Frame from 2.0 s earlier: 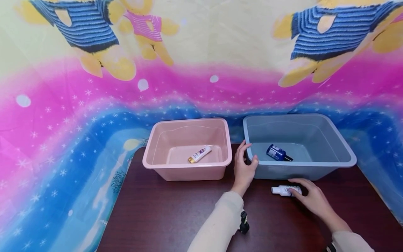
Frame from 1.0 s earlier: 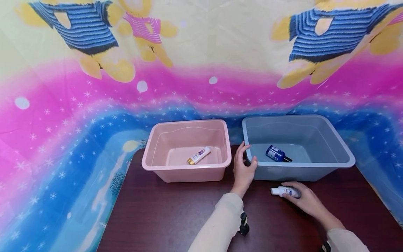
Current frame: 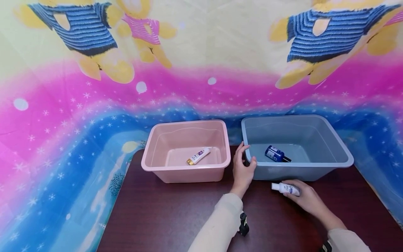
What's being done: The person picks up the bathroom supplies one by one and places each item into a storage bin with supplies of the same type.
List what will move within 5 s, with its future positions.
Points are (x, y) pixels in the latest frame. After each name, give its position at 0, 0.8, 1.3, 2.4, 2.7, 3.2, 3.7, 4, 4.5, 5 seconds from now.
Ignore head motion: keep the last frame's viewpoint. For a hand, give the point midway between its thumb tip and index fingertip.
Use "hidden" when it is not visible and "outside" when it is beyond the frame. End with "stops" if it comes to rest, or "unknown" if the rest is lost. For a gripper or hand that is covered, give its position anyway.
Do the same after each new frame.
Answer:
small white bottle: (286, 188) (295, 185) (301, 183) (308, 176) (311, 174) (310, 169) (311, 162) (314, 157) (311, 151) (305, 146)
right hand: (286, 189) (294, 185) (300, 184) (309, 177) (311, 174) (312, 170) (312, 163) (315, 158) (312, 151) (307, 146)

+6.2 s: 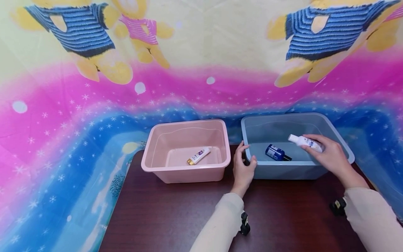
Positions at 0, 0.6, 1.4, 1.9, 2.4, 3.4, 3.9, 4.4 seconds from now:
left hand: (254, 151) (254, 151) (254, 151) (254, 151) (255, 150) (253, 151) (252, 160) (254, 174)
right hand: (306, 142) (305, 142) (303, 142) (303, 141) (305, 141) (311, 145) (312, 154) (307, 167)

